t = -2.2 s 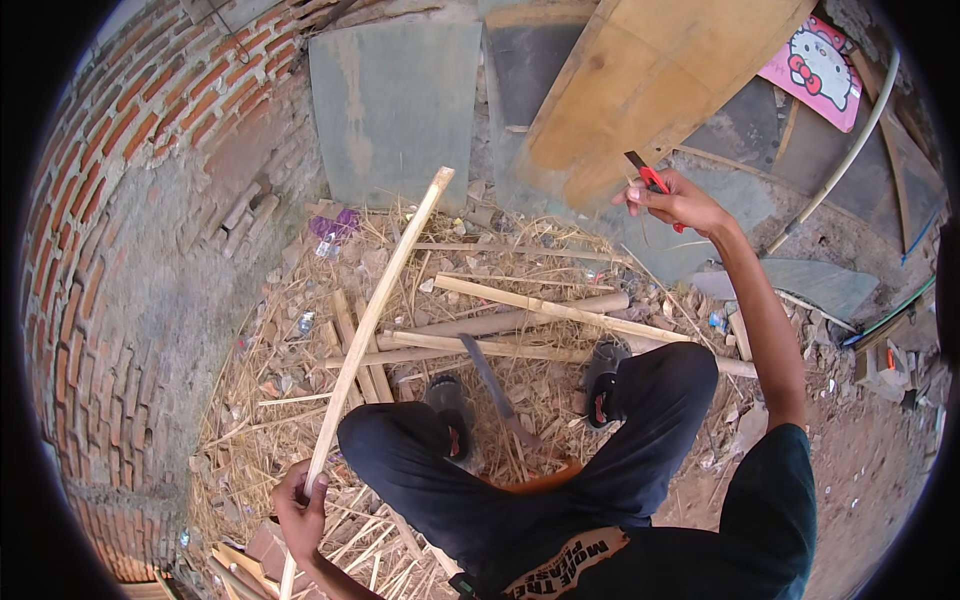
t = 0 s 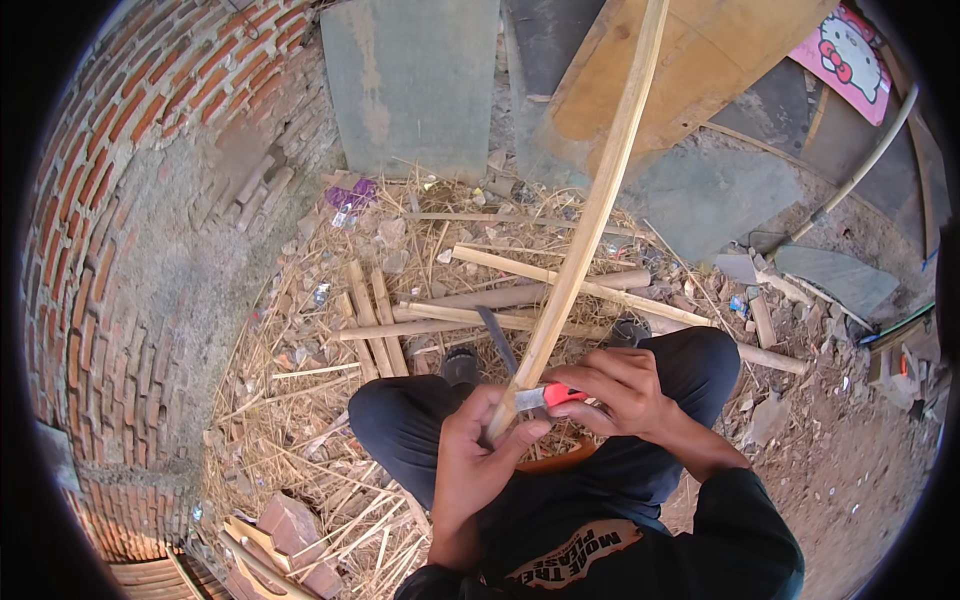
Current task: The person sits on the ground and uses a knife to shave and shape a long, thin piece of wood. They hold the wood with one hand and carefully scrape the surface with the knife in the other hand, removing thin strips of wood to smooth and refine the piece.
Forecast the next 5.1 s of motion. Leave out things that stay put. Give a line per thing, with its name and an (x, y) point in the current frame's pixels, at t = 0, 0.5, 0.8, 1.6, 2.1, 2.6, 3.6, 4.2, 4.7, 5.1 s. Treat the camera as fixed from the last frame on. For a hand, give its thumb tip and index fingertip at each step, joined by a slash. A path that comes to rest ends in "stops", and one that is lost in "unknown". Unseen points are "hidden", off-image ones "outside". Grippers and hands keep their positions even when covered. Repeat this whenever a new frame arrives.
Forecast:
long bamboo strip: (579, 258) (567, 261) (573, 262) (574, 261) (574, 260) (569, 263) (576, 262) (581, 273) (596, 287) (624, 307)
red utility knife: (558, 394) (549, 393) (548, 400) (552, 391) (553, 396) (550, 397) (558, 387) (559, 381) (645, 272) (732, 193)
left hand: (544, 417)/(532, 397) (534, 407)/(523, 392) (544, 411)/(533, 394) (538, 396)/(529, 390) (537, 399)/(524, 395) (527, 399)/(524, 401) (549, 406)/(520, 397) (538, 387)/(525, 386) (528, 414)/(515, 423) (511, 459)/(503, 466)
right hand: (554, 413)/(556, 376) (548, 412)/(549, 375) (547, 418)/(549, 380) (552, 405)/(556, 369) (556, 405)/(558, 372) (546, 405)/(553, 376) (550, 404)/(557, 370) (559, 384)/(564, 358) (631, 280)/(642, 257) (730, 191)/(728, 193)

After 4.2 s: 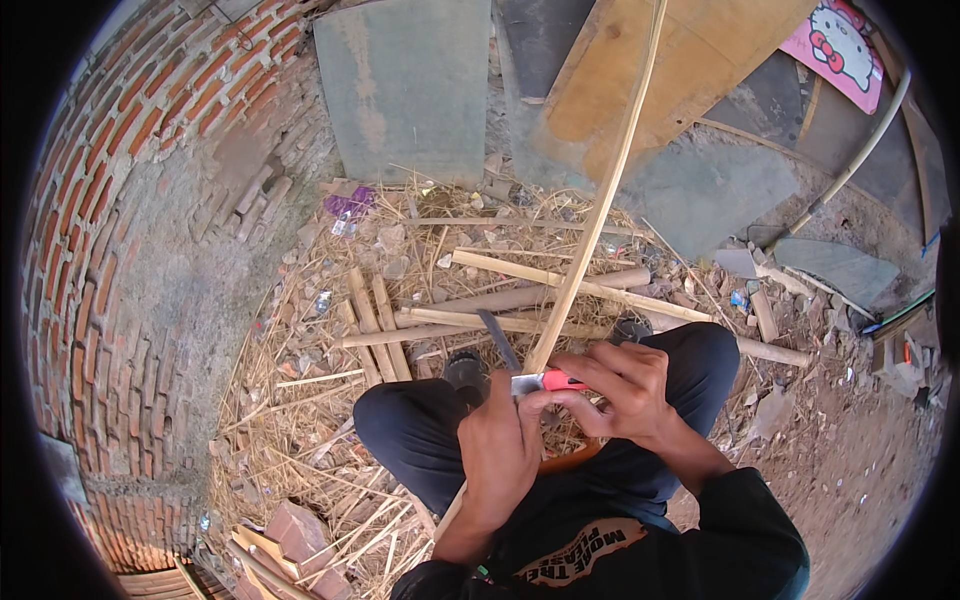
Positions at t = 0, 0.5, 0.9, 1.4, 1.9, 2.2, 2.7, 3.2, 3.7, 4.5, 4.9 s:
long bamboo strip: (576, 273) (592, 286) (622, 306) (565, 293) (569, 269) (576, 266) (576, 268) (583, 269) (588, 286) (587, 330) (541, 337)
red utility knife: (558, 381) (640, 270) (725, 187) (645, 276) (596, 346) (559, 394) (556, 392) (561, 389) (626, 293) (697, 158) (717, 164)
left hand: (537, 387)/(525, 386) (529, 415)/(517, 424) (514, 460)/(507, 467) (515, 422)/(506, 434) (534, 407)/(514, 405) (547, 406)/(521, 396) (543, 399)/(528, 391) (541, 398)/(530, 403) (531, 417)/(515, 435) (518, 461)/(495, 476) (488, 453)/(467, 475)
right hand: (558, 384)/(562, 358) (627, 278)/(637, 255) (723, 186)/(721, 188) (618, 282)/(610, 269) (575, 365)/(582, 334) (549, 414)/(554, 375) (547, 409)/(552, 374) (554, 402)/(560, 369) (609, 308)/(619, 282) (692, 159)/(698, 160) (714, 159)/(711, 171)

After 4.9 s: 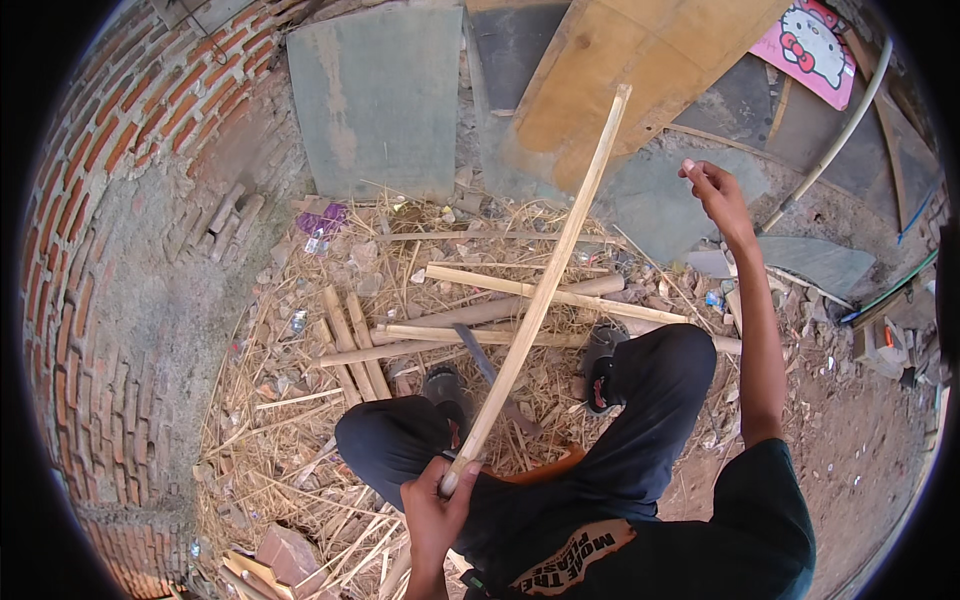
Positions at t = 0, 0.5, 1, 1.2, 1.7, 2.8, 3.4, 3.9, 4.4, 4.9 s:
long bamboo strip: (521, 348) (563, 316) (544, 291) (545, 286) (548, 286) (564, 302) (551, 326) (574, 345) (551, 351) (512, 344)
red utility knife: (690, 169) (638, 248) (581, 361) (543, 403) (538, 400) (587, 337) (637, 209) (682, 126) (658, 129) (670, 159)
left hand: (474, 466)/(454, 489) (498, 442)/(477, 453) (521, 431)/(497, 421) (530, 423)/(501, 408) (523, 407)/(505, 403) (515, 435)/(504, 443) (494, 467)/(485, 476) (499, 496)/(488, 500) (488, 496)/(480, 504) (440, 483)/(415, 474)
right hand: (687, 165)/(684, 176) (596, 253)/(584, 254) (558, 384)/(570, 348) (536, 422)/(539, 388) (532, 415)/(535, 384) (574, 352)/(584, 320) (620, 218)/(628, 201) (669, 130)/(673, 122) (649, 127)/(653, 126) (678, 129)/(651, 139)

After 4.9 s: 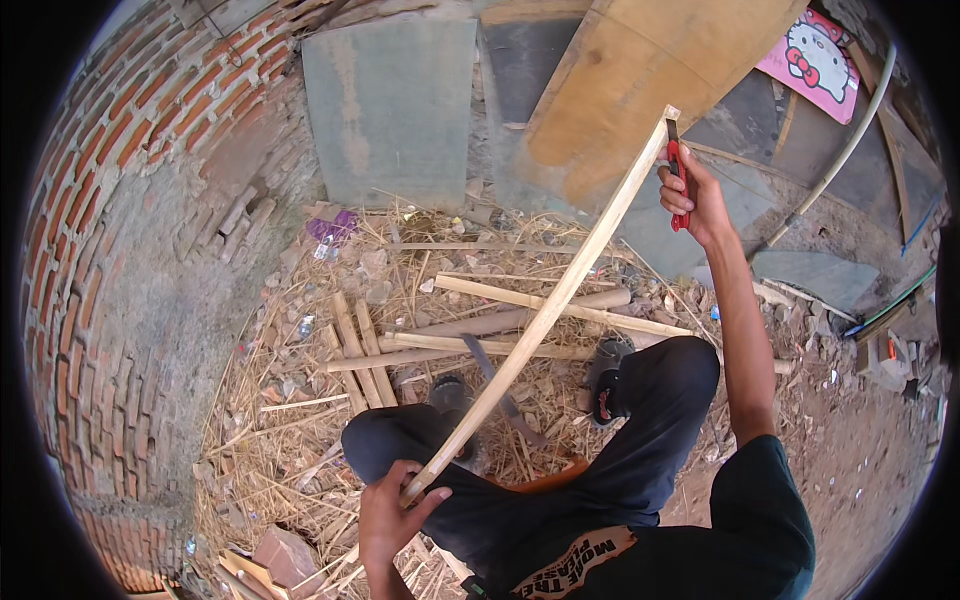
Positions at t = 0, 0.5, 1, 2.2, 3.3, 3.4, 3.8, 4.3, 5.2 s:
long bamboo strip: (521, 354) (551, 345) (541, 334) (489, 364) (474, 391) (471, 394) (407, 397) (475, 351) (562, 324)
red utility knife: (677, 175) (677, 178) (658, 229) (650, 203) (666, 225) (664, 224) (699, 192) (643, 259) (690, 235)
left hand: (446, 488)/(421, 479) (486, 458)/(468, 428) (494, 426)/(500, 436) (406, 461)/(410, 467) (374, 481)/(379, 489) (375, 481)/(378, 489) (351, 474)/(357, 485) (445, 422)/(458, 424) (471, 438)/(462, 418)
right hand: (685, 146)/(659, 156) (691, 154)/(673, 156) (658, 202)/(639, 214) (638, 213)/(634, 222) (660, 260)/(658, 272) (658, 258)/(657, 270) (681, 209)/(680, 212) (613, 262)/(595, 257) (668, 220)/(653, 232)

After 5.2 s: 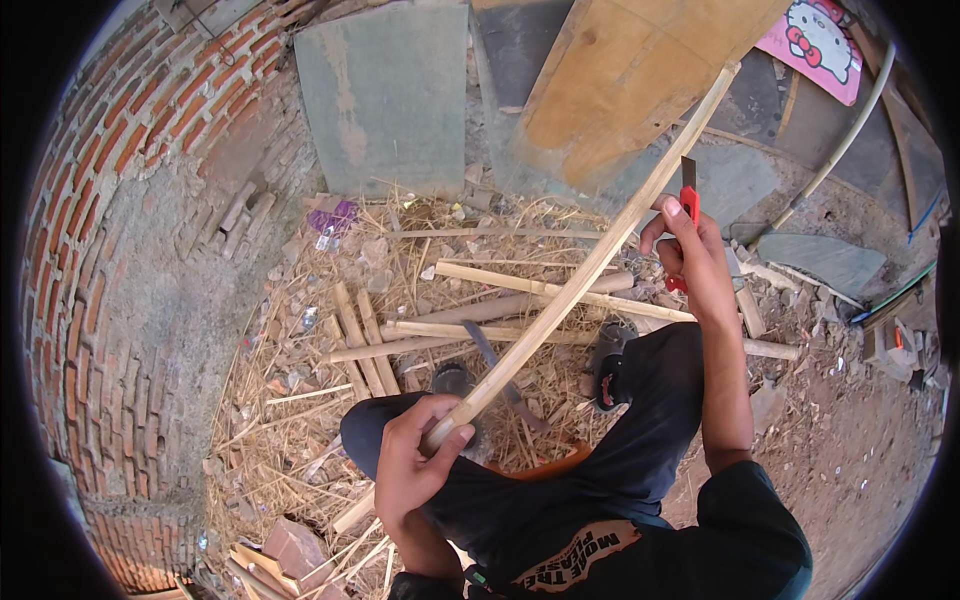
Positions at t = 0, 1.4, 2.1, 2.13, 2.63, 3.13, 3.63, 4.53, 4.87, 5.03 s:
long bamboo strip: (557, 310) (564, 266) (567, 282) (571, 279) (568, 332) (573, 353) (544, 353) (564, 283) stops
red utility knife: (687, 217) (539, 393) (571, 350) (580, 337) (656, 214) (697, 133) (680, 202) (543, 401) stops
left hand: (465, 428)/(456, 407) (531, 399)/(518, 386) (525, 407)/(517, 403) (525, 408)/(516, 404) (514, 455)/(504, 456) (499, 485)/(490, 489) (489, 453)/(481, 455) (523, 407)/(512, 399) stops
right hand: (664, 202)/(649, 214) (542, 405)/(540, 374) (568, 360)/(572, 331) (570, 355)/(574, 327) (648, 218)/(653, 204) (690, 131)/(697, 130) (688, 170)/(661, 181) (537, 416)/(543, 384) (536, 413)/(543, 381) (541, 406)/(549, 376)

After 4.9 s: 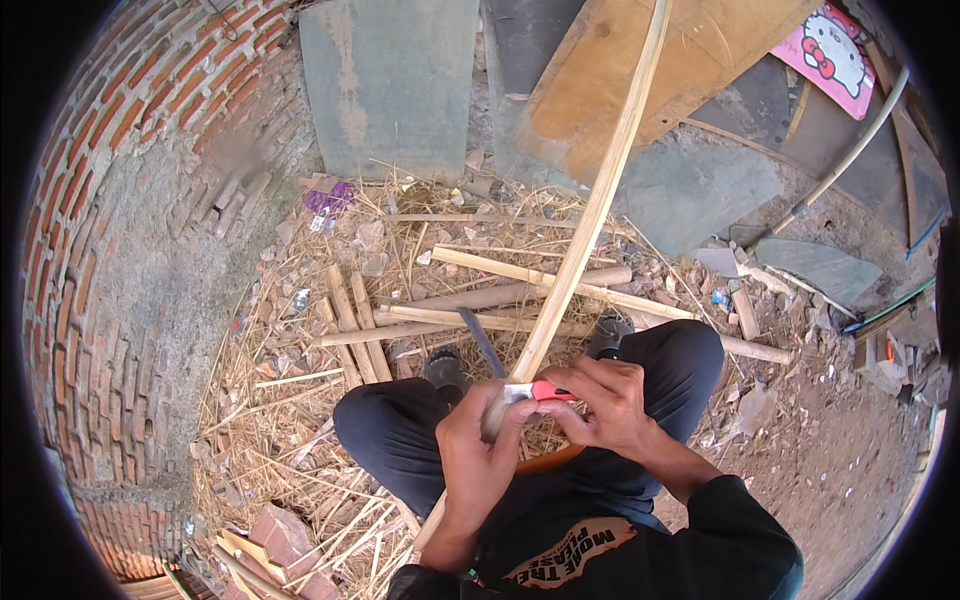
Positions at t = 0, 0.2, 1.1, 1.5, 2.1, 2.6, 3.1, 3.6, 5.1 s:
long bamboo strip: (570, 271) (573, 269) (593, 276) (592, 276) (590, 308) (581, 335) (560, 349) (487, 336) (475, 336)
red utility knife: (547, 390) (549, 388) (568, 391) (562, 390) (646, 271) (683, 167) (706, 175) (718, 157) (674, 179)
left hand: (526, 400)/(514, 391) (526, 400)/(515, 394) (545, 409)/(520, 397) (541, 400)/(520, 396) (529, 436)/(517, 438) (516, 469)/(505, 469) (470, 473)/(459, 472) (420, 451)/(402, 451) (345, 463)/(332, 460)
right hand: (538, 407)/(547, 374) (543, 399)/(553, 369) (554, 407)/(566, 378) (551, 402)/(561, 375) (630, 278)/(638, 265) (680, 169)/(683, 173) (715, 152)/(694, 164) (696, 136)/(684, 123) (658, 190)/(657, 202)

